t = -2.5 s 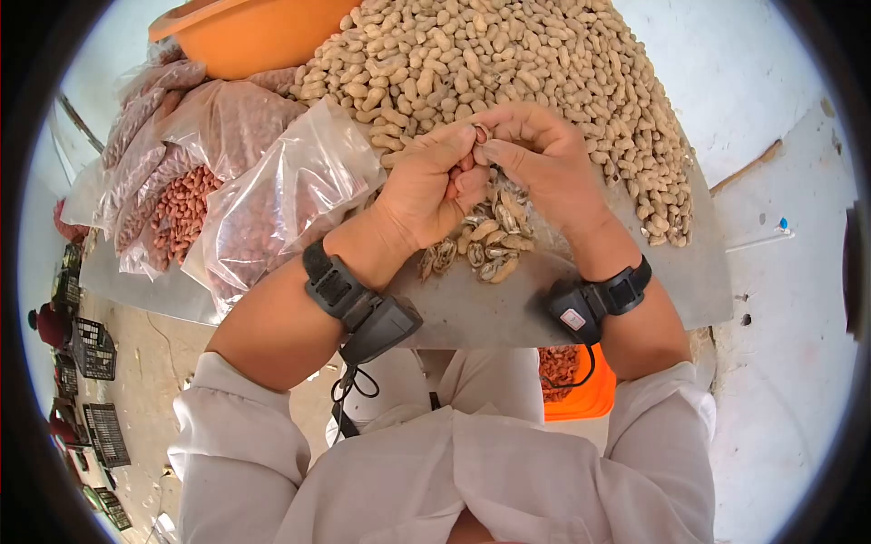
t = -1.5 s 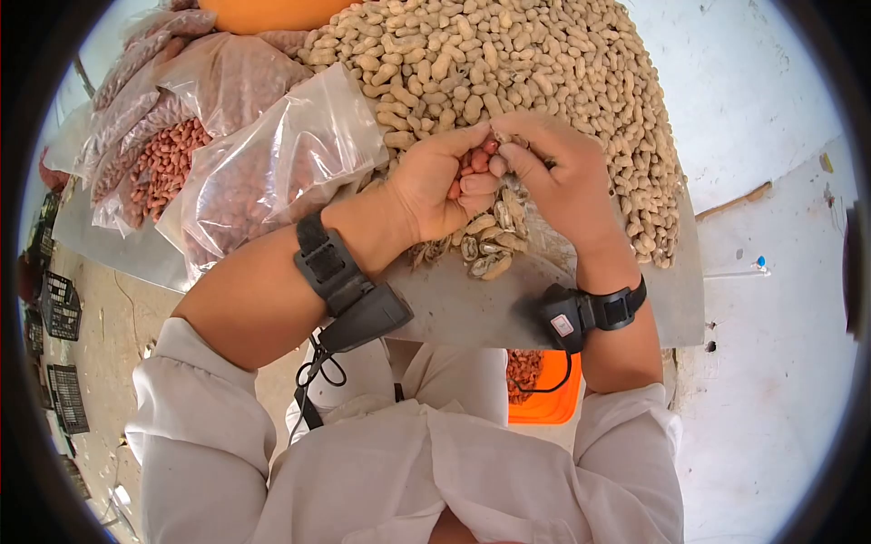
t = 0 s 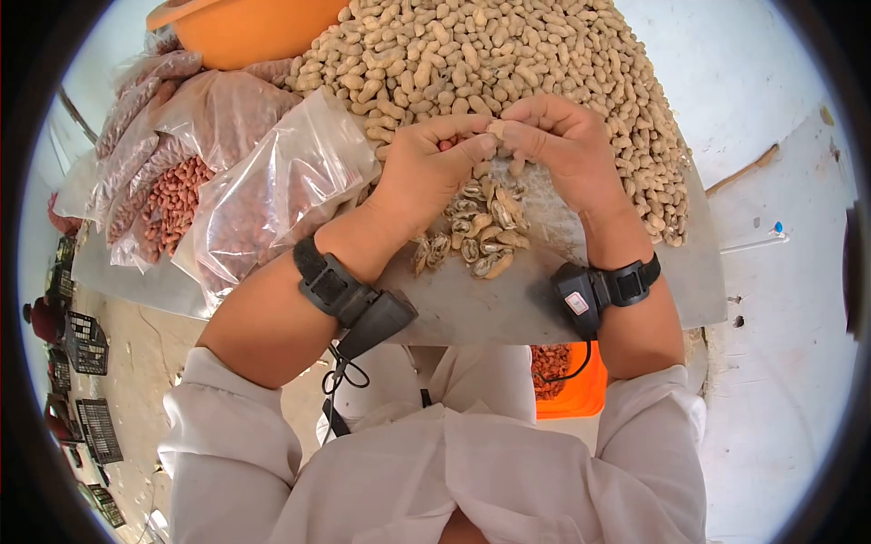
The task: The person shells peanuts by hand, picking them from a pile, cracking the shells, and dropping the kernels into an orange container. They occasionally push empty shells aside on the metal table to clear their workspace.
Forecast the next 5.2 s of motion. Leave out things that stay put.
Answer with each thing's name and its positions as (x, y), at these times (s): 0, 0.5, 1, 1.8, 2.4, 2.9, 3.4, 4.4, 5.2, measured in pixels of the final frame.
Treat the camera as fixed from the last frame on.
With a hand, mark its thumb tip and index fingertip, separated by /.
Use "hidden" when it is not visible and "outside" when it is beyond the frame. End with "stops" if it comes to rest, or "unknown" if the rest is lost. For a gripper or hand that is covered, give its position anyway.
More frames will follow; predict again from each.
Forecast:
peanut pod: (497, 129) (496, 124) (485, 134) (479, 118) (452, 123) (462, 127) (490, 124) hidden hidden
handful of red peanut kernels: (448, 143) (454, 143) (443, 138) (452, 148) (452, 162) (456, 168) (457, 162) (338, 198) hidden
bunch of empty peanut shells: (479, 228) (479, 228) (479, 228) (479, 228) (479, 228) (479, 228) (479, 228) (427, 233) (434, 248)
left hand: (489, 138)/(491, 125) (489, 138)/(490, 116) (481, 131)/(485, 128) (453, 113)/(470, 125) (452, 127)/(454, 145) (449, 118)/(467, 145) (453, 112)/(479, 141) (327, 138)/(348, 152) (330, 200)/(345, 212)
right hand: (510, 131)/(502, 121) (504, 129)/(494, 121) (489, 143)/(478, 122) (496, 131)/(486, 106) (485, 148)/(469, 131) (482, 160)/(465, 147) (505, 125)/(494, 109) (412, 251)/(430, 208) (415, 259)/(433, 218)

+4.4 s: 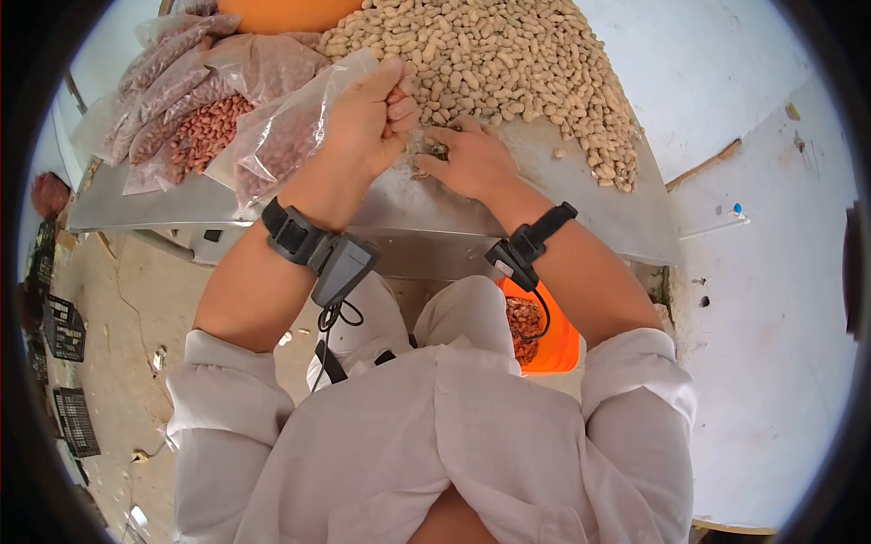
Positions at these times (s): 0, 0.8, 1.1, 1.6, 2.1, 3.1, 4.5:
bunch of empty peanut shells: (435, 148) (442, 154) (443, 158) (454, 157) (487, 139) (570, 330) hidden
left hand: (396, 61)/(407, 71) (376, 110)/(384, 121) (396, 129)/(400, 132) (429, 220)/(427, 209) (420, 207)/(424, 198) (429, 190)/(425, 186) (417, 181)/(412, 177)
right hand: (423, 162)/(436, 137) (427, 165)/(440, 140) (432, 166)/(439, 149) (444, 166)/(453, 150) (474, 146)/(480, 135) (600, 308)/(599, 309) (566, 185)/(569, 178)

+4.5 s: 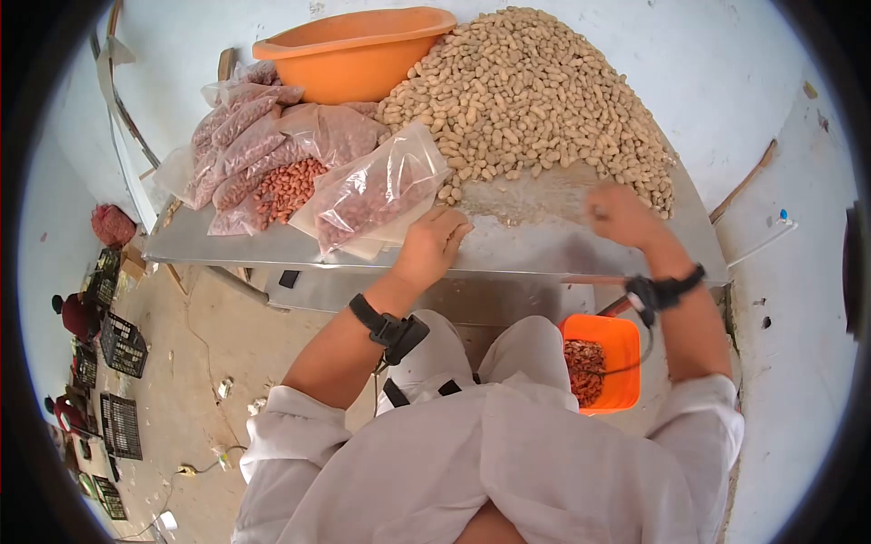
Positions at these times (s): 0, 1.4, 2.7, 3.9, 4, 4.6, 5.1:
pile of unshelled peanuts: (524, 103) (524, 103) (524, 103) (506, 110) (503, 106) (501, 106) (506, 112)
left hand: (467, 228)/(463, 225) (426, 163)/(419, 163) (536, 198)/(543, 185) (543, 219)/(546, 212) stops
right hand: (597, 220)/(599, 213) (653, 382)/(655, 364) (667, 220)/(660, 179) (488, 113)/(475, 98) (461, 126)/(448, 114) (456, 147)/(447, 138) (485, 162)/(471, 159)

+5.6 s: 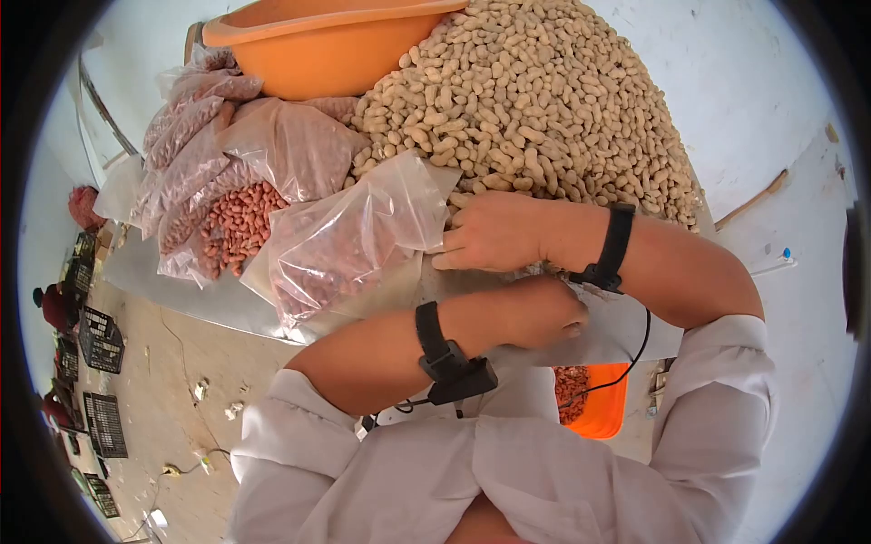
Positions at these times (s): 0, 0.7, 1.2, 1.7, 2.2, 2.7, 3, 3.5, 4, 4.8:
pile of unshelled peanuts: (524, 116) (536, 117) (532, 121) (526, 121) (535, 139) (557, 146) (561, 146) (561, 137) (549, 113) (541, 141)
left hand: (569, 333)/(565, 327) (569, 323)/(571, 315) (572, 319)/(574, 311) (564, 312)/(569, 303) (567, 287)/(573, 274) (547, 231)/(559, 206) (545, 253)/(568, 220) (537, 263)/(552, 225) (569, 339)/(605, 273) (567, 322)/(601, 264)
right hand: (470, 261)/(453, 257) (479, 230)/(461, 212) (489, 222)/(475, 208) (481, 211)/(468, 191) (601, 212)/(583, 166) (670, 289)/(665, 240) (643, 286)/(635, 242) (615, 246)/(612, 201) (668, 214)/(677, 182) (614, 225)/(601, 170)

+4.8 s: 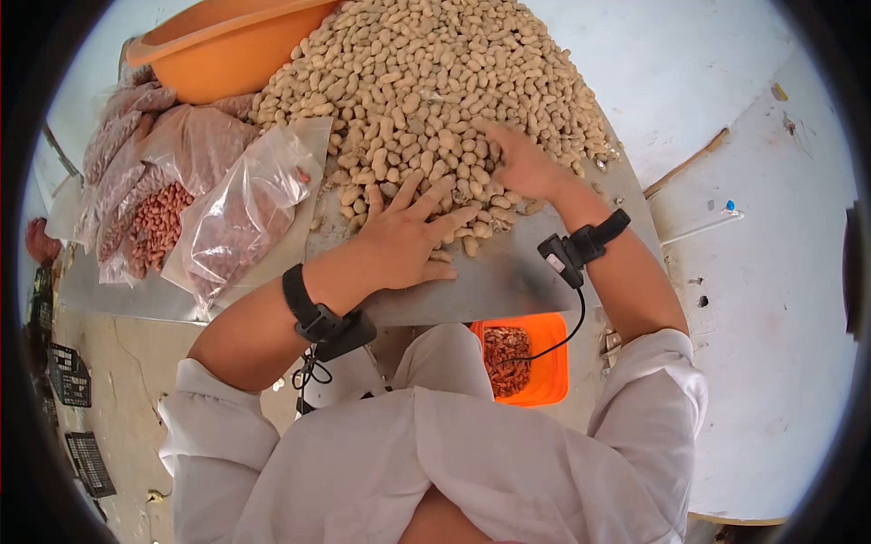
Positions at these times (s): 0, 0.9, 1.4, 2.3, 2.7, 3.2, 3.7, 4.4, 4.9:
pile of unshelled peanuts: (433, 109) (442, 81) stops
peanut pod: hidden (446, 115) (429, 131) (427, 138) (429, 132) (412, 146) (452, 128) (590, 213) (590, 213)
left hand: (448, 274)/(475, 210) (410, 121)/(415, 104) (430, 138)/(432, 128) (424, 136)/(430, 141) (421, 131)/(431, 128) (404, 137)/(419, 139) (413, 129)/(429, 129) (393, 125)/(411, 123) (419, 140)/(430, 131)
right hand: (497, 174)/(476, 122) (459, 111)/(450, 107) (440, 144)/(433, 131) (437, 142)/(431, 150) (451, 133)/(441, 131) (436, 150)/(429, 138) (468, 136)/(460, 121) (609, 193)/(609, 192) (559, 136)/(549, 130)

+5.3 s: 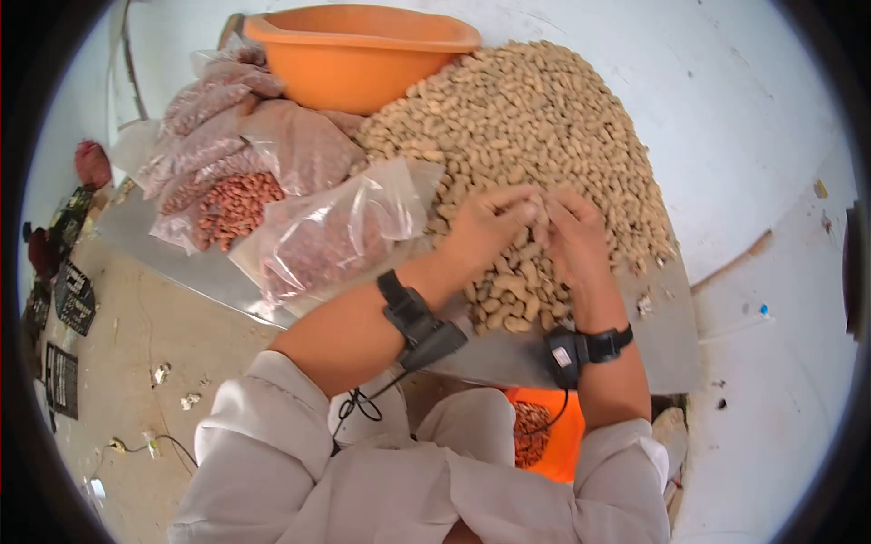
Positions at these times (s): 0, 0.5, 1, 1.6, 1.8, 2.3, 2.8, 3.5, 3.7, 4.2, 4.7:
peanut pod: (539, 199) (546, 216) (544, 216) (557, 208) (547, 214) (590, 217) (640, 287) stops
peanut pod: hidden hidden hidden hidden hidden hidden hidden (571, 206) (538, 205) (537, 228) (535, 221)
left hand: (540, 210)/(544, 195) (532, 215)/(533, 211) (527, 207)/(527, 207) (522, 203)/(533, 200) (515, 201)/(531, 206) (511, 190)/(520, 194) (513, 191)/(523, 194) (527, 205)/(534, 201) (531, 205)/(537, 201) (538, 215)/(535, 222) (534, 211)/(533, 224)
right hand: (551, 202)/(541, 196) (542, 227)/(538, 222) (535, 221)/(532, 221) (551, 212)/(546, 209) (544, 221)/(543, 209) (603, 219)/(601, 207) (656, 280)/(654, 271) (575, 209)/(582, 205) (549, 219)/(557, 212) (539, 237)/(541, 233) (534, 239)/(535, 237)

